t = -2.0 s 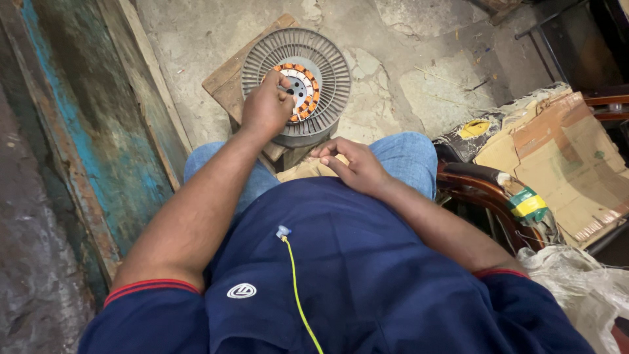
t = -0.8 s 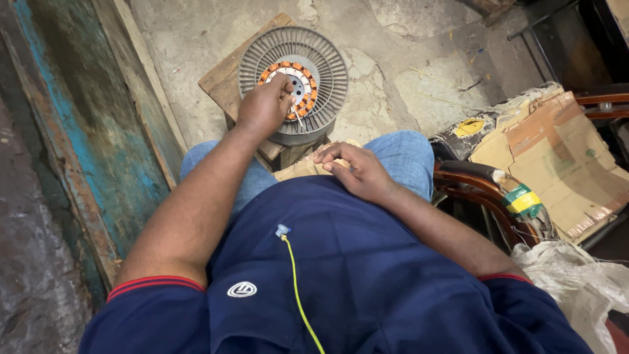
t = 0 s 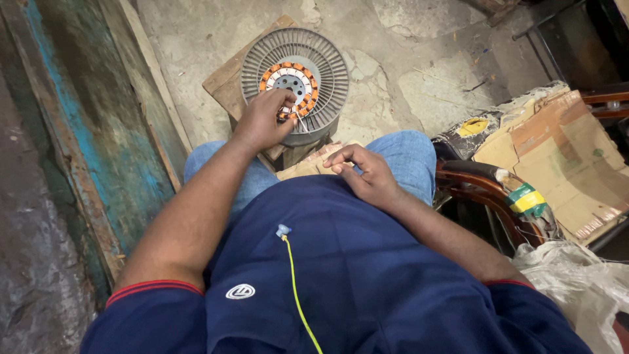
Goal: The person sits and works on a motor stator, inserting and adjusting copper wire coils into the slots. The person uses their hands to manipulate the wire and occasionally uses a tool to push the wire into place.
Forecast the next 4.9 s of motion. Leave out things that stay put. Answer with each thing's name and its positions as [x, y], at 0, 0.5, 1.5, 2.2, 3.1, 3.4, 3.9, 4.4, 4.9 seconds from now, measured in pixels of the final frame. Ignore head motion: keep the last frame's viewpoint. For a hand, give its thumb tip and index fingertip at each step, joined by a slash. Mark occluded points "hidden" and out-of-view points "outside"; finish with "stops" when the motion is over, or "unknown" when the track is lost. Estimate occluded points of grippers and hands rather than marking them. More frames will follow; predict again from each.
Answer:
left hand: [293, 118]/[292, 99] [295, 122]/[291, 101] [290, 133]/[285, 90] [288, 133]/[286, 95] [291, 132]/[287, 94] [292, 132]/[287, 94] [290, 131]/[286, 91] [288, 113]/[290, 110] [294, 114]/[297, 111]
right hand: [336, 167]/[333, 164] [338, 165]/[338, 162] [290, 122]/[294, 116] [289, 129]/[299, 109] [302, 140]/[312, 134] [298, 140]/[307, 135] [304, 150]/[306, 154] [307, 138]/[307, 143] [300, 157]/[303, 159]

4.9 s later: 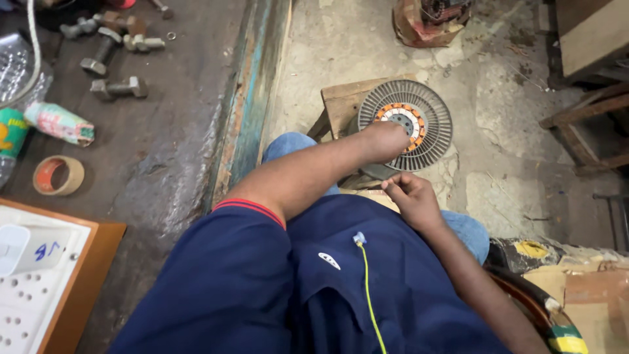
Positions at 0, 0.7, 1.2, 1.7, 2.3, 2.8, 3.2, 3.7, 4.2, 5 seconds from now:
motor stator with copper coils: [400, 127] [395, 127] [389, 128] [389, 128] [397, 132] [380, 130] [378, 134] [386, 123] stops
left hand: [391, 150]/[394, 149] [382, 150]/[383, 148] [381, 150]/[378, 145] [378, 147]/[377, 139] [372, 141]/[374, 142] [360, 143]/[355, 136] [357, 149]/[350, 142] [372, 154]/[354, 136] [389, 145]/[374, 131] [380, 138]/[365, 148]
right hand: [386, 186]/[386, 189] [369, 187]/[373, 186] [411, 192]/[408, 186] outside [618, 209]/[610, 207] outside [613, 294]/[625, 305] [561, 280]/[578, 287] [563, 290]/[577, 297] [438, 217]/[447, 206]

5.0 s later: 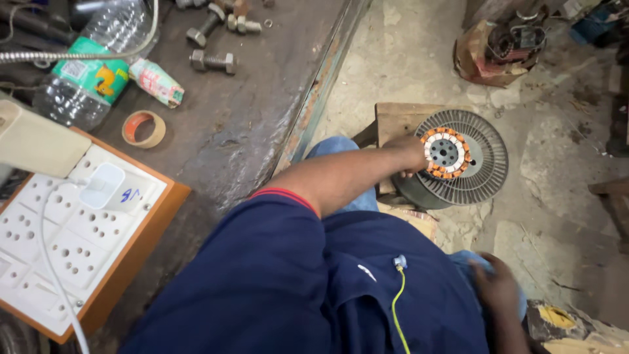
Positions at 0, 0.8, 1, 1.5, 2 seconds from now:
motor stator with copper coils: [444, 152] [434, 162] [421, 175] [423, 188] [452, 167]
left hand: [429, 166]/[412, 171] [417, 172]/[410, 179] [400, 183]/[394, 191] [405, 198]/[395, 206] [410, 187]/[404, 193]
right hand: [470, 258]/[482, 250] [408, 234]/[409, 205] [396, 232]/[393, 213] [384, 233]/[380, 217] [431, 253]/[433, 232]

